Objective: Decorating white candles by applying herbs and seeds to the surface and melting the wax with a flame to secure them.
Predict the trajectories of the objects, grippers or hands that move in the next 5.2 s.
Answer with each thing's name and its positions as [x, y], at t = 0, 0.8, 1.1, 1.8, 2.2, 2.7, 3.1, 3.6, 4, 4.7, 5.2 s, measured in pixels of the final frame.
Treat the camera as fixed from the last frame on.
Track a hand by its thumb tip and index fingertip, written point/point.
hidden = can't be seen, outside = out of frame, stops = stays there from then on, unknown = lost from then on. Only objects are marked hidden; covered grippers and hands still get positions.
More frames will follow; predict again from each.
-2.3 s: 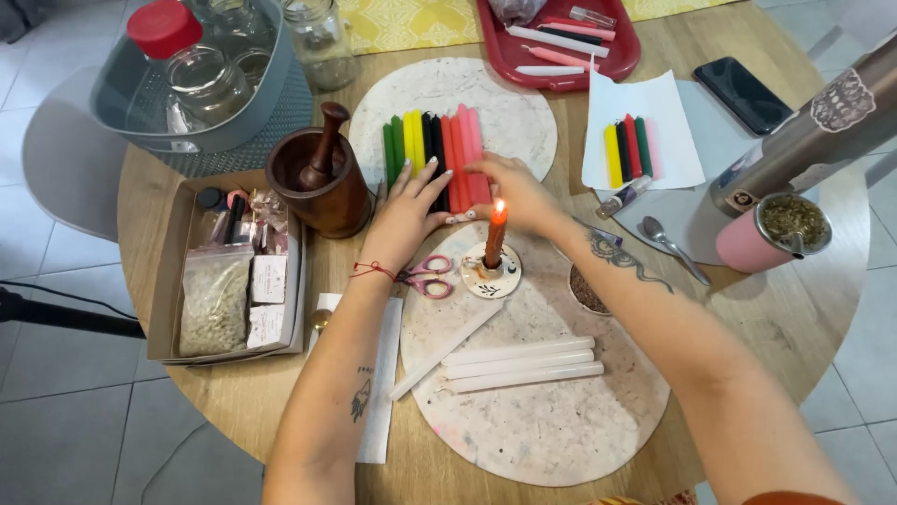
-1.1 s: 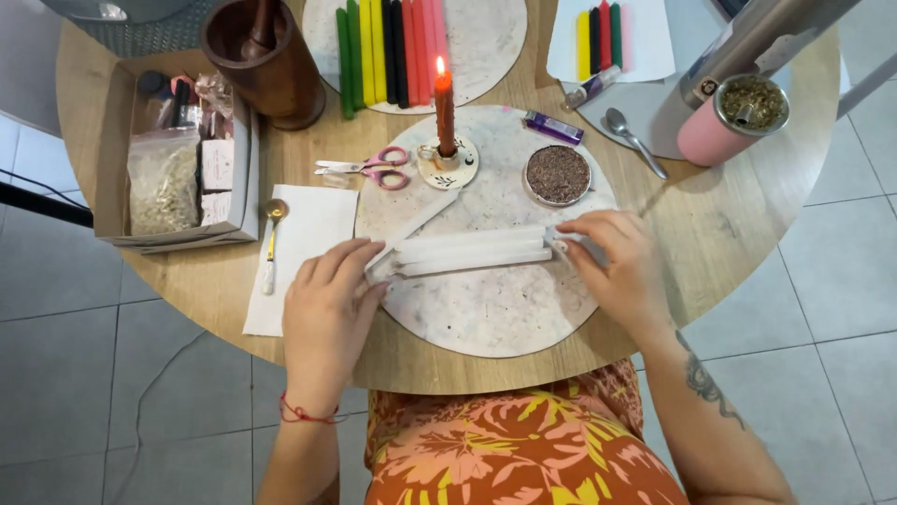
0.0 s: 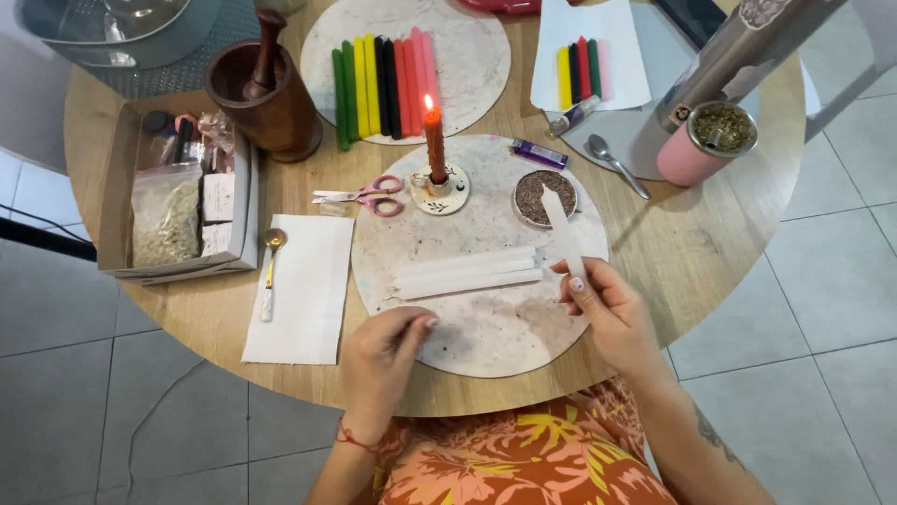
white taper candle: [565, 238] [617, 249] [666, 249] stops
small purple oil bottle: [568, 119] [568, 119] [568, 119] [509, 273] [501, 288] [472, 318] [532, 252] [603, 214] [597, 228] [555, 230] [571, 219]
clear plastic bottle cap: [590, 105] [590, 105] [590, 105] [473, 271] [492, 281] [460, 317] [496, 239] hidden hidden [500, 163] [500, 163]
left hand: [430, 321]/[431, 320] [376, 265]/[379, 267] [408, 255]/[406, 218] [472, 278]/[490, 238] [501, 292]/[526, 290] [497, 331]/[488, 231] [501, 237]/[509, 221] [506, 165]/[507, 158] [538, 274]/[536, 195] [491, 308]/[497, 218] [491, 310]/[499, 219]
right hand: [574, 281]/[556, 272] [649, 246]/[652, 233] [603, 147]/[590, 146] [527, 285]/[528, 265] [513, 301]/[503, 319] [471, 327]/[467, 298] [517, 265]/[522, 241] [595, 214]/[612, 197] [585, 228]/[603, 208] [520, 239]/[526, 222] [535, 224]/[542, 208]

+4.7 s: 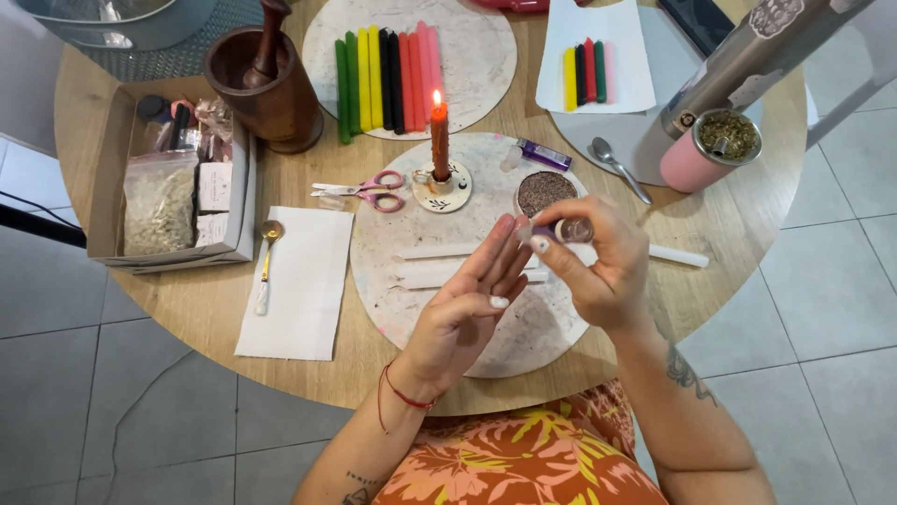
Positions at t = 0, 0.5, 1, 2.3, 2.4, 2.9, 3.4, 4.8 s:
white taper candle: [428, 283] [428, 283] [428, 283] [428, 283] [428, 283] [428, 283] [428, 283] [496, 283]
small purple oil bottle: [561, 230] [580, 219] [579, 215] [587, 219] [583, 221] [583, 220] [572, 215] [513, 144]
left hand: [500, 306]/[507, 216] [500, 308]/[509, 217] [503, 308]/[513, 216] [512, 313]/[525, 220] [511, 312]/[525, 219] [508, 310]/[522, 220] [510, 310]/[523, 223] [437, 309]/[457, 256]
right hand: [533, 237]/[538, 220] [549, 223]/[556, 206] [550, 218]/[556, 203] [555, 224]/[563, 215] [552, 226]/[560, 214] [554, 223]/[560, 213] [544, 218]/[550, 205] [529, 292]/[537, 279]

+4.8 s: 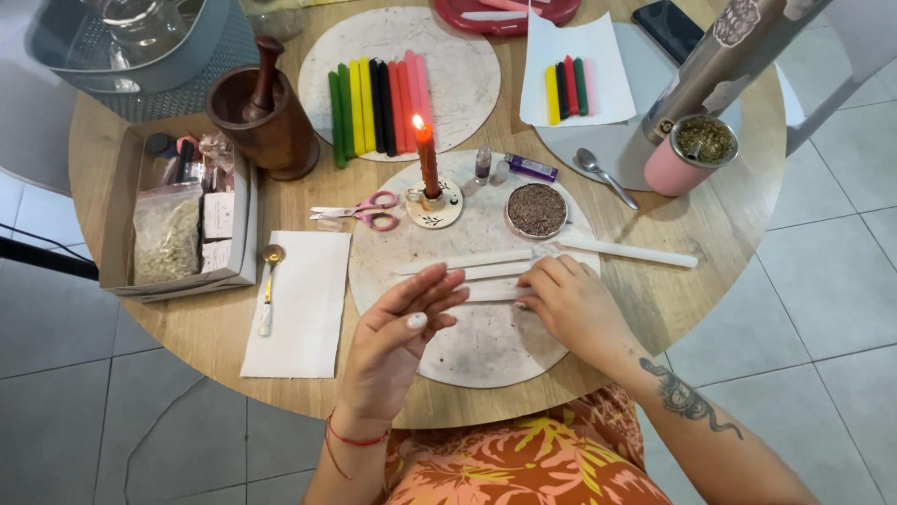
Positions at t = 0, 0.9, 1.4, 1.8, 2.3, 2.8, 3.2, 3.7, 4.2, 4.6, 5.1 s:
white taper candle: [484, 293] [465, 250] [475, 296] [466, 295] [498, 316] [507, 220] [442, 297] [436, 302] [494, 286] [496, 324] [494, 310]
left hand: [424, 320]/[442, 269] [307, 265]/[254, 227] [424, 262]/[422, 259] [423, 266]/[410, 268] [496, 322]/[477, 317] [442, 264]/[452, 232] [492, 307]/[492, 296] [470, 306]/[479, 298] [426, 295]/[428, 279] [483, 330]/[470, 329] [426, 323]/[442, 308]
right hand: [519, 301]/[526, 287] [526, 296]/[513, 329] [544, 311]/[571, 353] [543, 301]/[559, 347] [529, 326]/[520, 318] [593, 263]/[568, 285] [530, 301]/[554, 343] [524, 301]/[542, 350] [580, 287]/[583, 271] [532, 330]/[536, 323] [557, 303]/[560, 291]

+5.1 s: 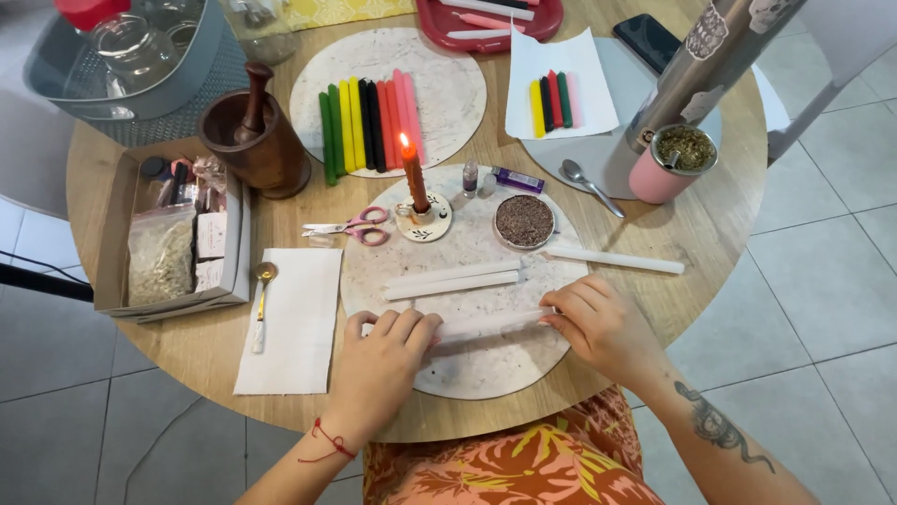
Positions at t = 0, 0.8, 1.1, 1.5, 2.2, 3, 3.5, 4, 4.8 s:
white taper candle: [476, 325] [470, 296] stops
white taper candle: [453, 285] [453, 285] [450, 284] [426, 323] [476, 356] [383, 267] [390, 340] [423, 337] [458, 278]
left hand: [416, 339]/[431, 324] [429, 329]/[446, 316] [445, 324]/[444, 316] [456, 310]/[455, 318] [477, 363]/[477, 355] [437, 296]/[455, 290] [145, 314]/[219, 344] [458, 339]/[457, 334] [398, 297]/[402, 285]
right hand: [543, 317]/[546, 305] [507, 282]/[505, 272] [505, 273]/[508, 260] [517, 316]/[491, 339] [511, 365]/[504, 356] [478, 310]/[476, 301] [488, 356]/[486, 398] [505, 347]/[513, 394] [505, 207]/[505, 178]

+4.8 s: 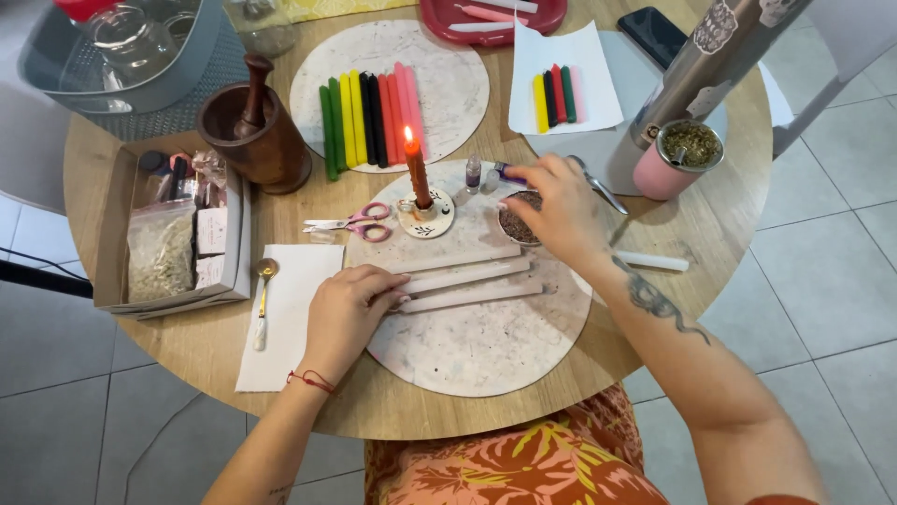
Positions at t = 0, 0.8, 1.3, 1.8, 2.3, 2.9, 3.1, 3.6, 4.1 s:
white taper candle: [455, 260] [455, 260] [455, 260] [455, 260] [455, 260] [455, 260] [455, 260] [422, 272] [409, 275]
small purple oil bottle: [472, 174] [504, 250] [527, 246] [536, 240] [530, 193] [478, 181] stops
left hand: [401, 294]/[405, 282] [427, 296]/[462, 239] [415, 282]/[477, 242] [409, 280]/[479, 241] [358, 271]/[430, 224] [350, 276]/[400, 234] [365, 278]/[402, 238] [463, 288]/[479, 267] [482, 296]/[487, 297]
right hand: [510, 203]/[510, 173] [486, 259]/[486, 235] [514, 254]/[506, 234] [523, 249]/[514, 233] [514, 201]/[520, 179] [486, 198]/[494, 143] [511, 251]/[510, 238] [501, 258]/[499, 270] [503, 293]/[502, 333]

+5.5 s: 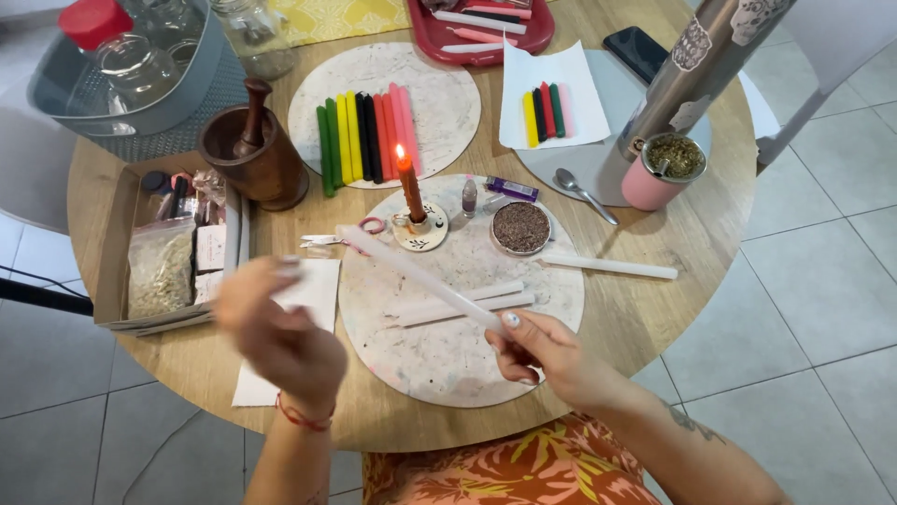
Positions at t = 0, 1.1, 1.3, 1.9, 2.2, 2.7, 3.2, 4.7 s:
white taper candle: [451, 300] [451, 300] [451, 300] [451, 300] [466, 294] [471, 282] [447, 263] [450, 298]
white taper candle: [428, 282] [444, 316] [445, 308] [451, 281] [443, 278] stops
left hand: [286, 312]/[292, 282] [410, 307]/[408, 327] [465, 292]/[462, 293] [405, 289]/[412, 274] [437, 316]/[440, 286] [483, 292]/[473, 286] [386, 259]/[383, 241] [394, 307]/[403, 296]
right hand: [506, 318]/[501, 355] [533, 291]/[519, 291] [485, 284]/[483, 292] [513, 274]/[507, 258] [506, 288]/[507, 278] [486, 283]/[480, 269] [544, 273]/[530, 280] [516, 288]/[510, 275]

